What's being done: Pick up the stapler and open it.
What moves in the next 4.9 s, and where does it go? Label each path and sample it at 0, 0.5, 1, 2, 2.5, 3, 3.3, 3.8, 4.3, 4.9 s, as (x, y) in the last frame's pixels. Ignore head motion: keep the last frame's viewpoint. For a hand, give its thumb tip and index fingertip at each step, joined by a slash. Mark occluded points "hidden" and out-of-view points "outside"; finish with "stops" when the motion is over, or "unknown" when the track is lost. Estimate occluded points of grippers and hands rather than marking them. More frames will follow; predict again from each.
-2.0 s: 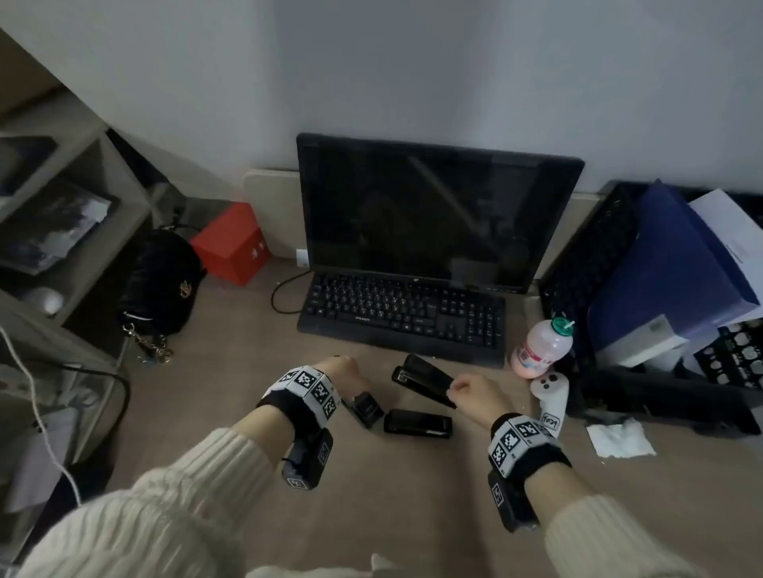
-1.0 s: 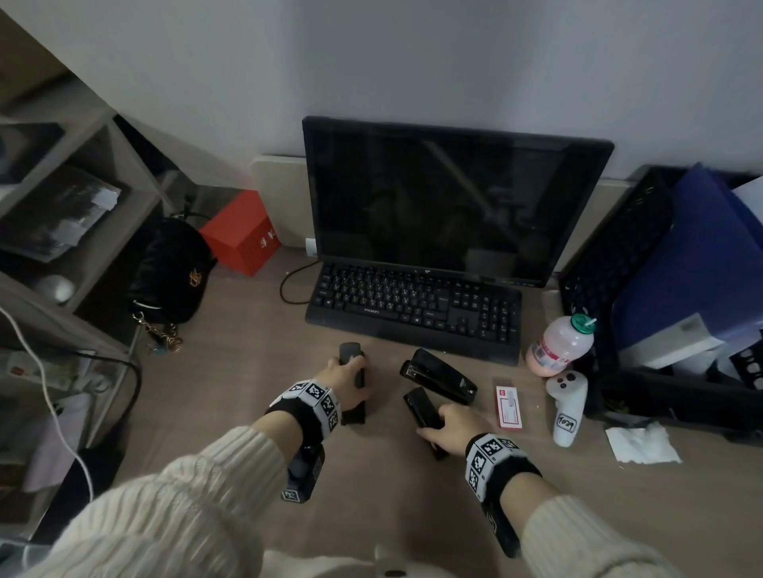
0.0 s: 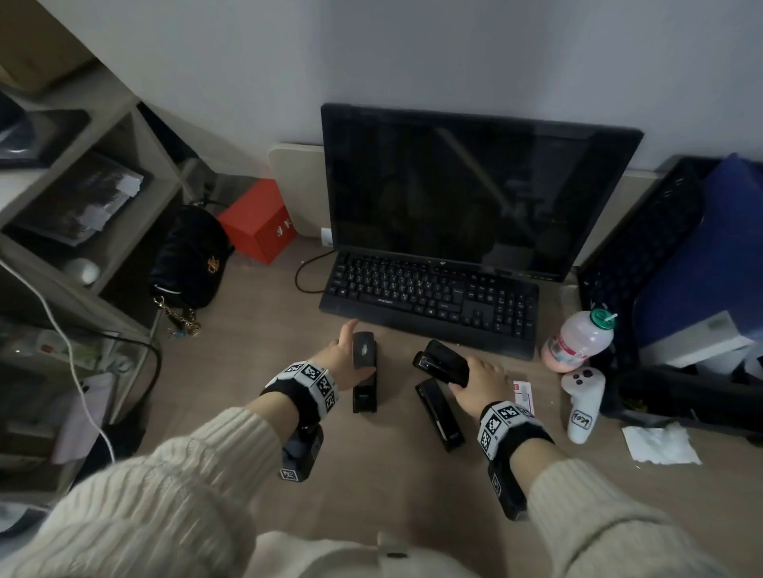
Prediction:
large black stapler: (447, 365) (449, 368) (450, 345) (373, 295) (356, 269) (337, 255) (333, 250) (336, 247) (345, 256) (338, 273)
left hand: (372, 368)/(354, 317) (367, 368)/(350, 322) (365, 360)/(350, 318) (384, 352)/(365, 296) (354, 299)/(378, 281) (333, 243)/(365, 246) (335, 240)/(350, 229) (329, 231)/(371, 232) (353, 242)/(333, 216) (348, 236)/(341, 230)
right hand: (453, 379)/(463, 364) (453, 382)/(461, 380) (441, 349)/(449, 364) (352, 310)/(361, 314) (355, 274)/(357, 264) (337, 284)/(347, 252) (338, 280)/(347, 248) (341, 280)/(347, 246) (363, 282)/(360, 268) (363, 284)/(333, 286)

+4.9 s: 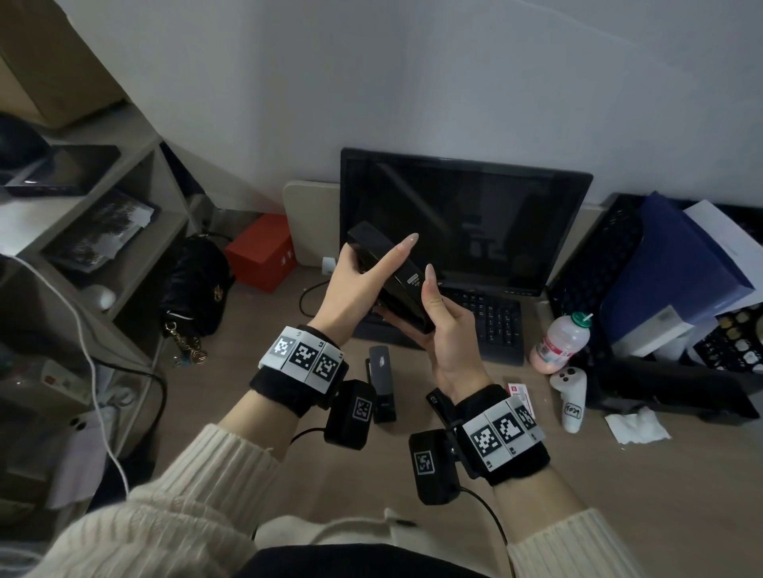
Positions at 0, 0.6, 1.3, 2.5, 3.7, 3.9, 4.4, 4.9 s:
large black stapler: (392, 275) (392, 273) (389, 273) (389, 275) (387, 277) (384, 282) (396, 289) (409, 280)
left hand: (412, 241)/(388, 243) (412, 237)/(387, 240) (409, 237)/(384, 238) (409, 238)/(385, 244) (408, 238)/(384, 240) (411, 245)/(390, 239) (393, 221)/(389, 224) (372, 241)/(393, 272)
right hand: (427, 277)/(395, 284) (427, 275)/(393, 283) (424, 273)/(390, 286) (427, 271)/(388, 291) (407, 281)/(387, 283) (385, 298)/(376, 288) (405, 283)/(382, 287) (446, 270)/(414, 273)

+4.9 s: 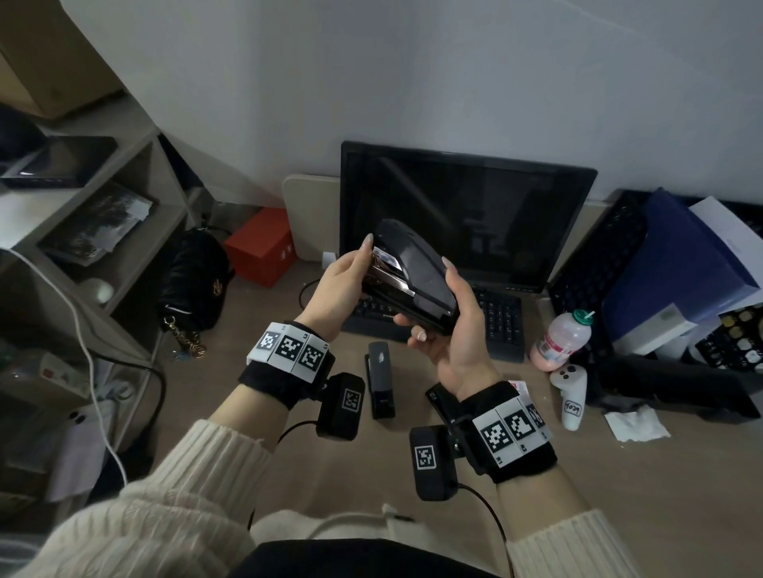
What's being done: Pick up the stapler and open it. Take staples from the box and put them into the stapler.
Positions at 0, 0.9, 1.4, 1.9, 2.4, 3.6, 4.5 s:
large black stapler: (409, 277) (396, 277) (385, 285) (384, 306) (377, 318) (366, 418) (372, 423)
left hand: (372, 237)/(393, 268) (434, 286)/(429, 297) (399, 285)/(391, 280) (392, 322)/(390, 308) (379, 338)/(377, 325) (361, 435)/(360, 418) (363, 435)/(365, 415)
right hand: (447, 267)/(415, 269) (394, 306)/(393, 280) (422, 297)/(424, 284) (443, 280)/(430, 298) (448, 302)/(440, 317) (427, 410)/(424, 416) (425, 436)/(415, 418)

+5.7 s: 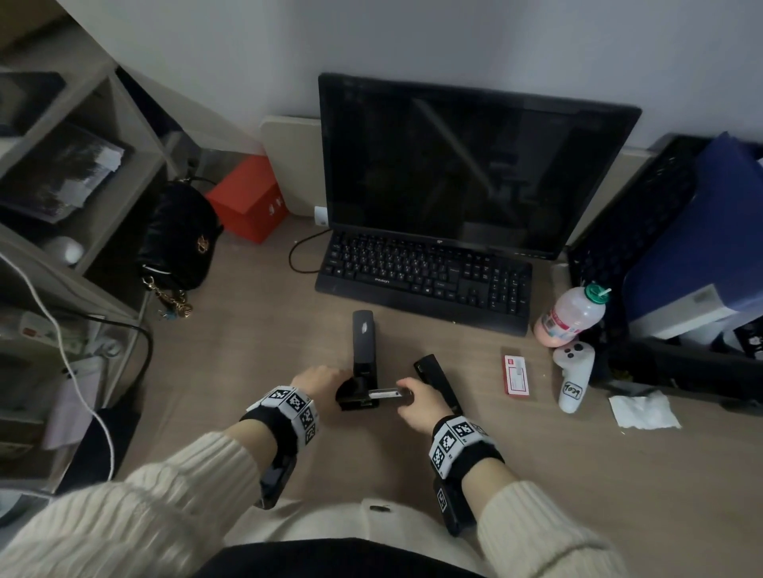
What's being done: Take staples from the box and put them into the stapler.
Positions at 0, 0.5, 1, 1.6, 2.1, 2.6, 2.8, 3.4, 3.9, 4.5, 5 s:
red and white staple box: (515, 374) (515, 374) (515, 374) (515, 374) (514, 364) (505, 369) (498, 368) (411, 358) (384, 355) (386, 340) (384, 341)
left hand: (340, 401)/(345, 386) (345, 402)/(351, 382) (349, 402)/(356, 385) (392, 367)/(397, 367) (395, 362)/(404, 367) (400, 364)/(407, 368) (398, 365)/(405, 368) (402, 336)/(402, 358) (376, 329)/(380, 348) (371, 321)/(382, 340) (369, 322)/(383, 344)
right hand: (403, 405)/(397, 382) (410, 398)/(400, 384) (415, 398)/(408, 396) (434, 369)/(431, 368) (504, 361)/(532, 356) (496, 371)/(521, 376) (491, 370)/(513, 375) (412, 373)/(414, 334) (386, 349)/(390, 349) (403, 326)/(409, 335) (406, 322)/(402, 337)

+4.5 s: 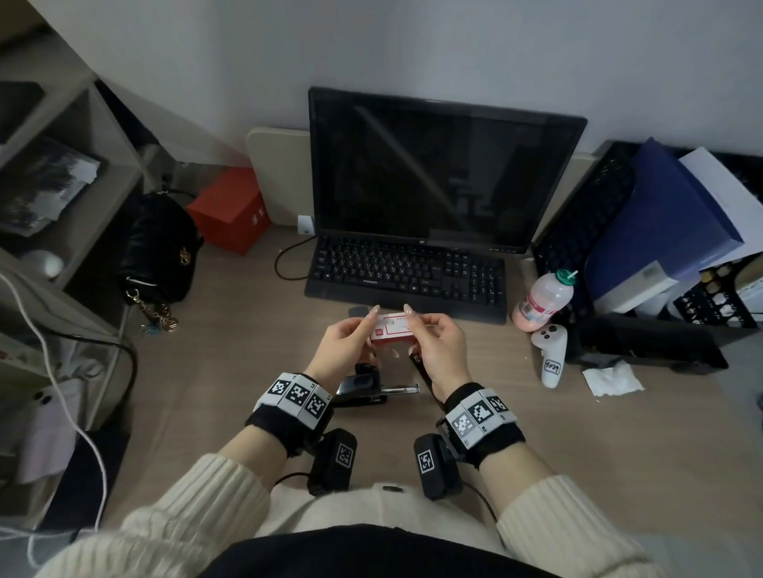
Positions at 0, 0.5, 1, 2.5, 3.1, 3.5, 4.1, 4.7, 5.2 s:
red and white staple box: (392, 327) (391, 326) (395, 326) (369, 319) (363, 315) (361, 322) (355, 316) (352, 307) (360, 314)
left hand: (377, 310)/(385, 329) (376, 310)/(388, 332) (372, 309)/(386, 333) (376, 294)/(379, 313) (365, 294)/(368, 311) (380, 312)/(383, 325) (371, 306)/(371, 311) (367, 296)/(367, 300) (379, 304)/(379, 307)
right hand: (406, 312)/(411, 321) (410, 308)/(407, 322) (416, 307)/(408, 320) (389, 314)/(379, 314) (406, 305)/(394, 313) (401, 307)/(390, 317) (409, 305)/(398, 310) (417, 296)/(415, 306) (400, 301)/(414, 332)

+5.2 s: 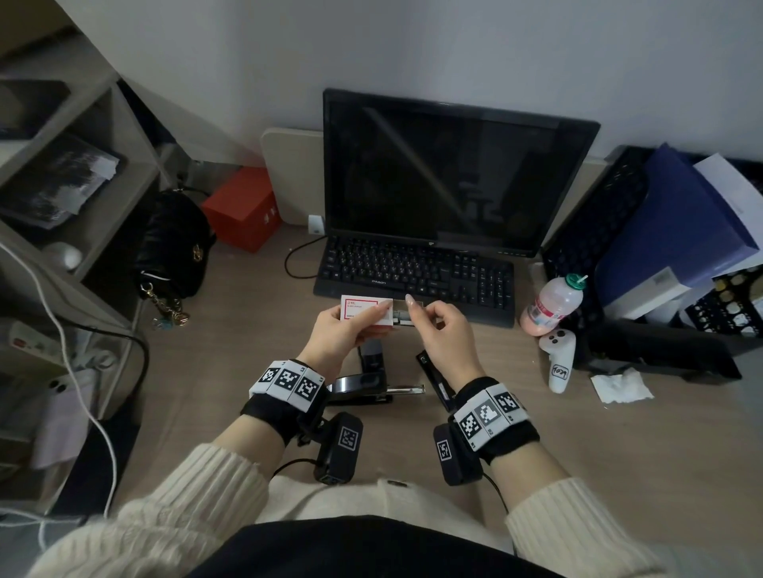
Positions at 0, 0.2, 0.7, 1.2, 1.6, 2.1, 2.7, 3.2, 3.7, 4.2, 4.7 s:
strip of staples: hidden hidden hidden hidden hidden hidden hidden hidden (404, 311) (425, 301) (439, 300)
right hand: (408, 301)/(421, 331) (412, 301)/(420, 332) (404, 309)/(421, 341) (409, 311)/(418, 332) (407, 311)/(413, 322) (402, 317)/(410, 323) (416, 306)/(417, 325) (409, 313)/(412, 323) (414, 305)/(416, 317) (438, 292)/(430, 312) (456, 290)/(443, 302)

